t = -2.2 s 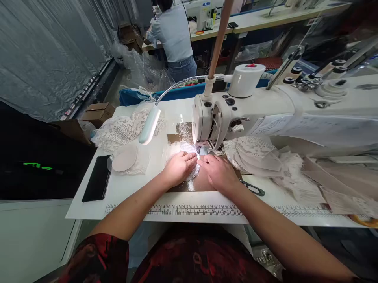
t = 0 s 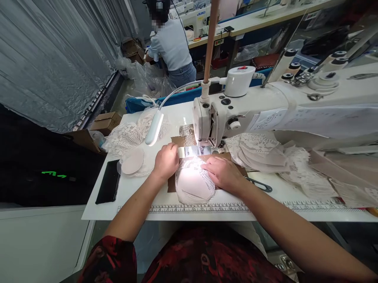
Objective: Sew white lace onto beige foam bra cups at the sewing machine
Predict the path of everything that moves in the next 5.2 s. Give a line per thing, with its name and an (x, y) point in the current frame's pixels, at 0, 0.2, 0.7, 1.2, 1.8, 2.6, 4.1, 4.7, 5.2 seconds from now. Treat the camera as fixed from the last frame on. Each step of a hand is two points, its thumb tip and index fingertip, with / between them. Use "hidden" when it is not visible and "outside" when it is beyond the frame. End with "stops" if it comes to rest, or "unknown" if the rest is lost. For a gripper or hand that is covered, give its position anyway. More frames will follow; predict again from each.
beige foam bra cup with white lace: (194, 182) (197, 181) (198, 181) (194, 174) (193, 171) (189, 170) (188, 159) (182, 151) (181, 148)
left hand: (178, 154)/(181, 150) (198, 167)/(202, 164) (200, 168)/(203, 158) (195, 162)/(202, 154) (196, 166)/(196, 170) (195, 176)/(207, 173) (192, 165)/(202, 158) (195, 162)/(203, 159) (193, 157)/(201, 150)
right hand: (208, 170)/(203, 170) (210, 169)/(206, 171) (212, 164)/(205, 162) (212, 163)/(206, 162) (216, 163)/(207, 164) (218, 181)/(209, 178) (212, 168)/(209, 170) (212, 164)/(205, 162) (214, 162)/(202, 157)

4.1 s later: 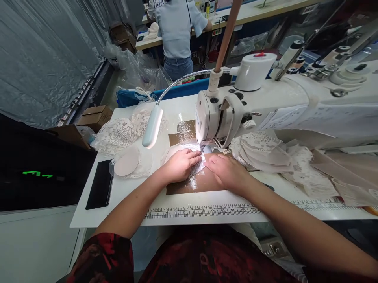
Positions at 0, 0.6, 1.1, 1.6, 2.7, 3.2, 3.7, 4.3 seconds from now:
beige foam bra cup with white lace: (187, 159) (180, 150) (179, 147) hidden (188, 168) (189, 163) (186, 156) (185, 154)
left hand: (191, 165)/(202, 158) (195, 162)/(203, 158) (192, 156)/(201, 149) unknown
right hand: (213, 168)/(209, 170) (213, 164)/(204, 161) (214, 161)/(202, 156) (213, 159)/(203, 157) (211, 162)/(203, 159) (211, 161)/(204, 159) (210, 162)/(202, 159) (211, 160)/(203, 155)

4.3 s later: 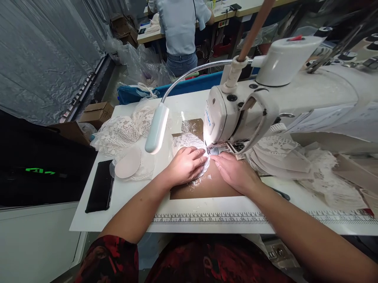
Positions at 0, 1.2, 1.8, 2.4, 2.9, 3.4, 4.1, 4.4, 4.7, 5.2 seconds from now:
beige foam bra cup with white lace: (190, 156) (190, 153) (191, 156) (191, 154) (191, 154) (191, 152) (190, 148) (187, 144) (182, 141) (176, 140)
left hand: (204, 167)/(208, 159) (206, 168)/(210, 160) (206, 177)/(203, 167) (206, 170)/(201, 171) (206, 169)/(208, 164) (206, 167)/(209, 161) (204, 165)/(206, 160) (198, 158)/(202, 151) (189, 150)/(192, 144) (146, 171)/(141, 161)
right hand: (218, 163)/(209, 157) (218, 165)/(208, 158) (218, 163)/(210, 159) (213, 166)/(209, 166) (217, 167)/(209, 166) (219, 163)/(210, 156) (217, 165)/(207, 157) (219, 165)/(207, 158) stops

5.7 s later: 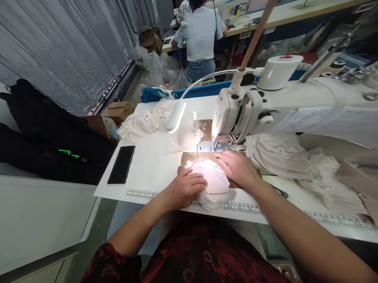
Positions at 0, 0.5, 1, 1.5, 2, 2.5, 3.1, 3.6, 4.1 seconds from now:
beige foam bra cup with white lace: (209, 181) (213, 177) (206, 170) (202, 165) (201, 163) (200, 162) (200, 160) (200, 158) (200, 155)
left hand: (195, 190)/(204, 191) (216, 176)/(214, 164) (210, 168)/(214, 151) (204, 164)/(213, 149) (213, 168)/(215, 158) (211, 165)/(214, 156) (211, 163)/(217, 158) (211, 161)/(217, 153) (211, 157)/(217, 153)
right hand: (221, 159)/(214, 155) (219, 162)/(217, 165) (219, 160)/(217, 157) (221, 157)/(218, 156) (224, 159)/(217, 160) (224, 159)/(216, 159) (224, 156)/(216, 155) stops

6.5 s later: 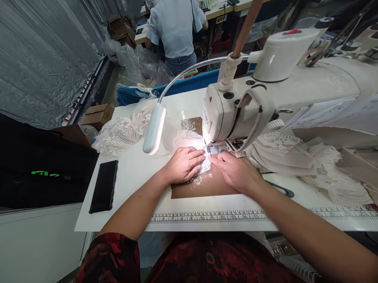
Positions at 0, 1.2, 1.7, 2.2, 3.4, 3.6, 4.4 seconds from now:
beige foam bra cup with white lace: (191, 153) (191, 154) (191, 152) (191, 151) (186, 145) (186, 148) (189, 161)
left hand: (201, 168)/(207, 158) (198, 171)/(209, 170) (200, 171)/(209, 168) (204, 166)/(209, 158) (200, 160)/(206, 150) (204, 163)/(202, 150) (209, 165)/(211, 158)
right hand: (222, 165)/(210, 159) (222, 174)/(211, 174) (220, 172)/(212, 172) (220, 173)/(212, 172) (223, 162)/(211, 157) (223, 162)/(210, 158) (219, 166)/(210, 164)

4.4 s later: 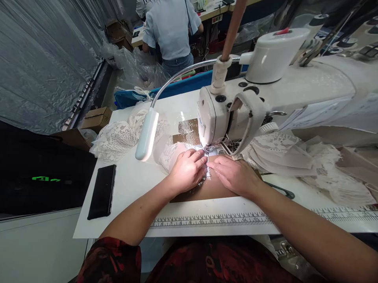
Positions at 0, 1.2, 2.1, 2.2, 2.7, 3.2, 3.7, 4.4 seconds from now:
beige foam bra cup with white lace: (187, 164) (187, 161) (189, 164) (190, 165) (190, 165) (189, 163) (184, 156) (183, 150)
left hand: (207, 168)/(209, 160) (199, 171)/(195, 172) (205, 177)/(197, 179) (204, 180)/(201, 178) (207, 177)/(207, 161) (204, 170)/(206, 160) (199, 166)/(205, 159) (192, 157)/(199, 150)
right hand: (217, 168)/(208, 166) (210, 166)/(206, 168) (213, 169)/(210, 172) (214, 171)/(212, 174) (216, 175)/(216, 178) (215, 173)/(216, 177) (215, 171)/(210, 168) (208, 167)/(205, 161)

